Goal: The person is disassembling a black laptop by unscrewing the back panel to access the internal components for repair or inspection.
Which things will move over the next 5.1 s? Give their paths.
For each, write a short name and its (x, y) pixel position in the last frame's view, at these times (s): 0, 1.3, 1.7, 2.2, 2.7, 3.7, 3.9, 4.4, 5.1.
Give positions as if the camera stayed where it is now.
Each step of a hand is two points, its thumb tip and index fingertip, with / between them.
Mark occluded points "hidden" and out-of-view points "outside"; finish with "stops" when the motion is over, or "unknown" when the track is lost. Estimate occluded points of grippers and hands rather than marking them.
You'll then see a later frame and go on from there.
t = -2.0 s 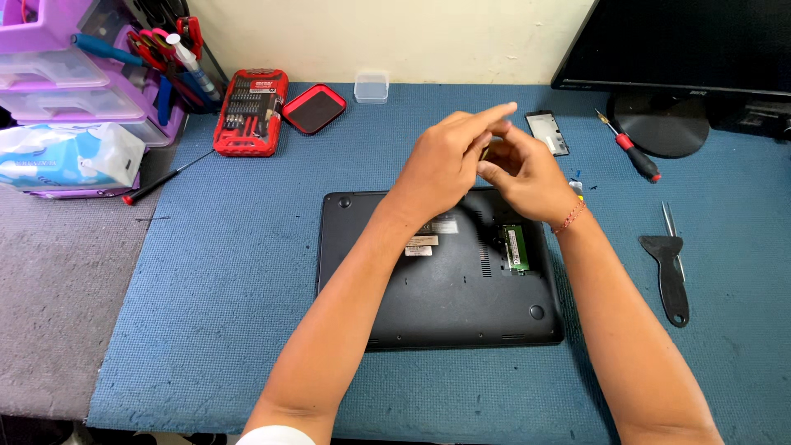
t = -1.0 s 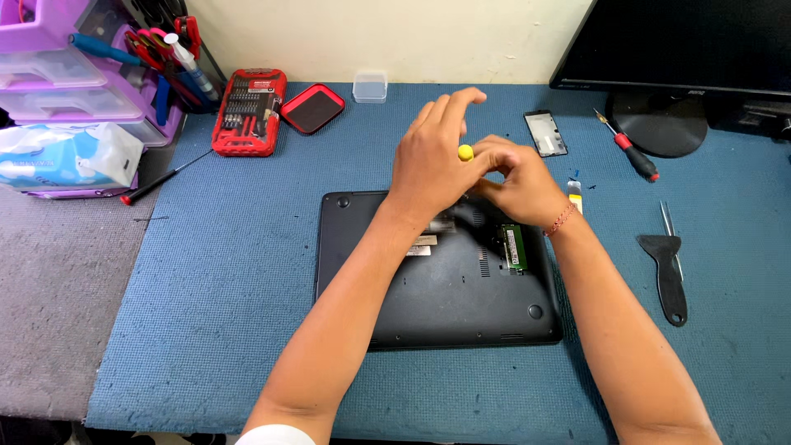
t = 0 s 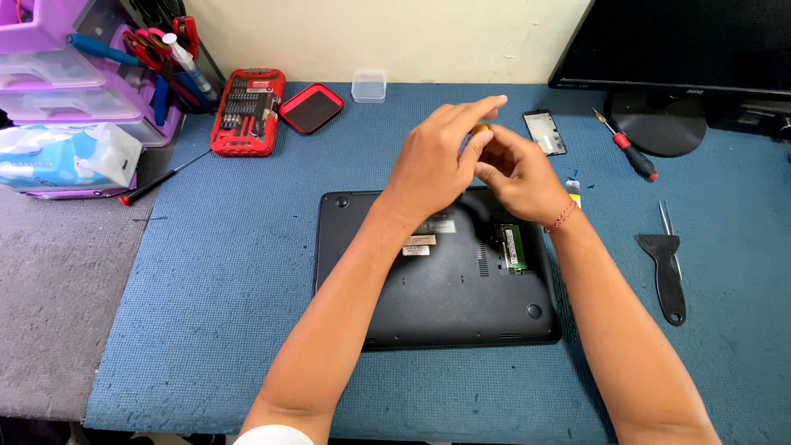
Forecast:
yellow and black screwdriver: (482, 133) (559, 98) (593, 128) (584, 141) (581, 142) (572, 134) (577, 130) (582, 137) (580, 137)
left hand: (488, 134)/(500, 100) (478, 148)/(483, 143) (499, 195)/(483, 175) (498, 205)/(507, 183) (498, 206)/(510, 188) (604, 132)/(603, 110) (595, 122)/(616, 107) (591, 115)/(621, 80) (596, 120)/(622, 91)
right hand: (473, 165)/(464, 145) (554, 100)/(570, 84) (582, 133)/(609, 105) (570, 149)/(593, 124) (567, 152)/(590, 123) (550, 167)/(565, 131) (551, 162)/(560, 134) (555, 163)/(563, 146) (554, 165)/(561, 154)

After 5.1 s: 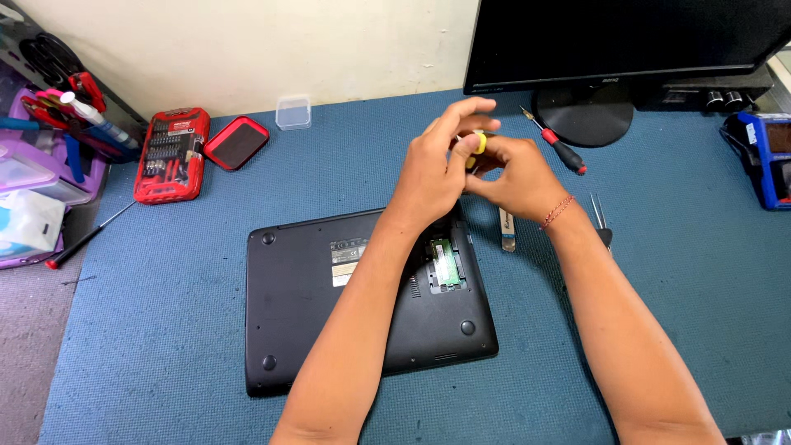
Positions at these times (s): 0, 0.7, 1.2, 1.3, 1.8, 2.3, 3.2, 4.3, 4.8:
left hand: (478, 136)/(494, 105) (469, 133)/(482, 81) (492, 146)/(468, 83) (477, 136)/(477, 87) (466, 130)/(475, 84) (497, 148)/(492, 103) (482, 139)/(489, 101) (486, 142)/(480, 107) (471, 135)/(476, 107)
right hand: (462, 178)/(467, 166) (464, 170)/(464, 157) (460, 175)/(478, 160) (449, 175)/(461, 147) (456, 177)/(469, 160) (465, 174)/(480, 157) (454, 174)/(460, 150) (450, 188)/(454, 139) (457, 176)/(457, 163)

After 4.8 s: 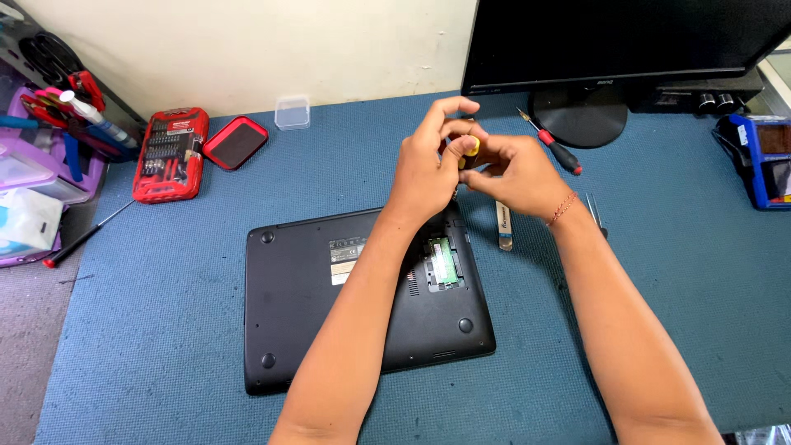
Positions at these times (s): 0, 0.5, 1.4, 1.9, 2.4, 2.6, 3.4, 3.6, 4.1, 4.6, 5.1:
yellow and black screwdriver: (468, 153) (468, 150) (532, 112) (536, 112) (545, 107) (551, 105) (540, 108) (543, 106) (552, 102) (566, 100) (565, 100)
left hand: (471, 135)/(476, 107) (481, 140)/(476, 109) (463, 148)/(476, 133) (469, 138)/(474, 131) (424, 123)/(438, 112) (417, 119)/(445, 103) (428, 107)/(410, 113) (423, 106)/(408, 111) (439, 113)/(406, 121) (455, 124)/(426, 125) (454, 127)/(425, 103)
right hand: (457, 175)/(457, 162) (458, 179)/(458, 155) (526, 114)/(530, 87) (535, 109)/(534, 88) (546, 106)/(547, 86) (553, 101)/(555, 81) (544, 104)/(545, 85) (547, 103)/(547, 82) (554, 100)/(557, 79) (562, 97)/(573, 73) (559, 95)/(576, 74)

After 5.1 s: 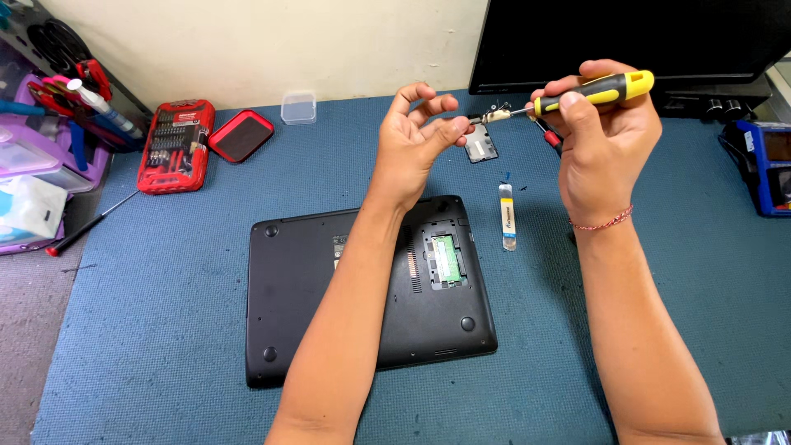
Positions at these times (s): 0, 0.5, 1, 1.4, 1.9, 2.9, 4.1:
yellow and black screwdriver: (573, 99) (567, 100) (571, 102) (578, 97) (577, 97) (564, 104) (493, 248)
left hand: (461, 124)/(432, 100) (464, 131)/(435, 104) (466, 134)/(446, 106) (464, 131)/(448, 110) (471, 133)/(452, 117) (454, 113)/(429, 107) (466, 309)/(460, 267)
right hand: (567, 94)/(585, 73) (555, 94)/(568, 76) (558, 96)/(573, 74) (567, 90)/(582, 68) (567, 90)/(584, 67) (547, 105)/(571, 85) (480, 264)/(492, 230)

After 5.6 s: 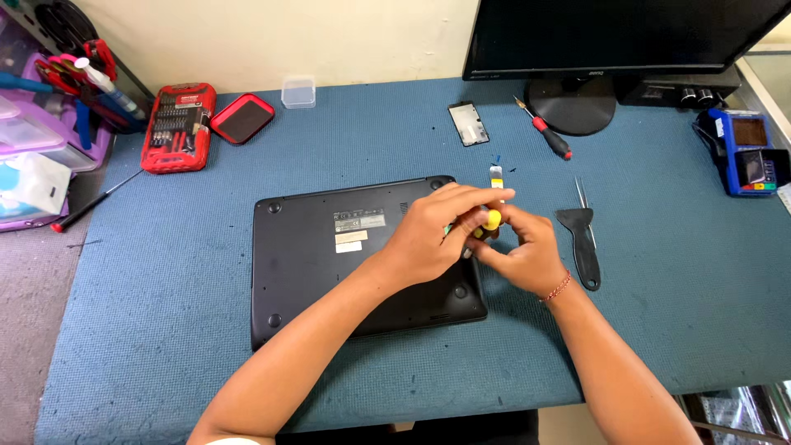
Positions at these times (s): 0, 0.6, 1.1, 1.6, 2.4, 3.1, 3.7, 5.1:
yellow and black screwdriver: (487, 226) (482, 225) (485, 223) (485, 227) (480, 231) (482, 230) (486, 229) (508, 246)
left hand: (487, 208)/(508, 194) (490, 214)/(507, 189) (498, 222)/(503, 177) (497, 227)/(502, 189) (489, 217)/(508, 198) (488, 222)/(508, 194) (495, 228)/(506, 194) (320, 310)/(247, 248)

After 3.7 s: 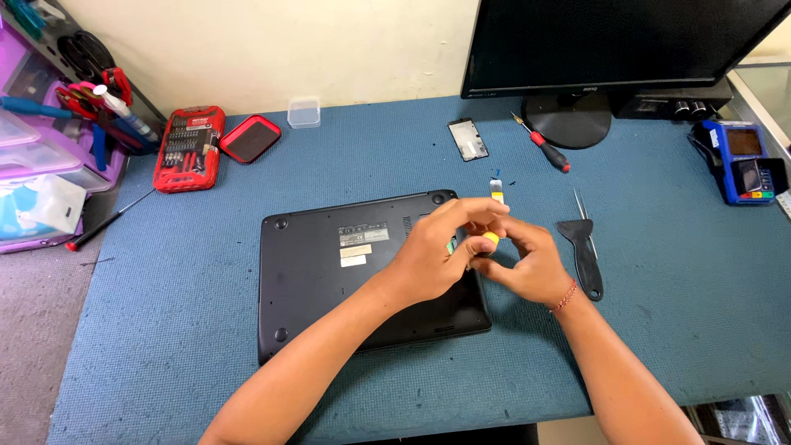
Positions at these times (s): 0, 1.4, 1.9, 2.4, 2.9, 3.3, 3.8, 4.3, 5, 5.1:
yellow and black screwdriver: (488, 241) (511, 258) (484, 242) (407, 198) (387, 226) (382, 238) (373, 253) (373, 254) (352, 237) (301, 249)
black laptop: (372, 273) (372, 273) (364, 244) (359, 226) stops
left hand: (496, 240)/(506, 207) (327, 323)/(256, 263) (316, 331)/(261, 260) (357, 255)/(349, 231) (325, 236)/(321, 227) (298, 226)/(307, 224) (311, 235)/(324, 238) (316, 237)/(325, 235) (240, 218)/(233, 207) (248, 237)/(234, 228)
right hand: (470, 260)/(479, 240) (489, 249)/(478, 246) (466, 232)/(457, 236) (423, 193)/(409, 185) (400, 232)/(396, 214) (388, 247)/(394, 230) (378, 265)/(385, 248) (376, 265)/(383, 247) (358, 231)/(354, 219) (301, 249)/(301, 231)

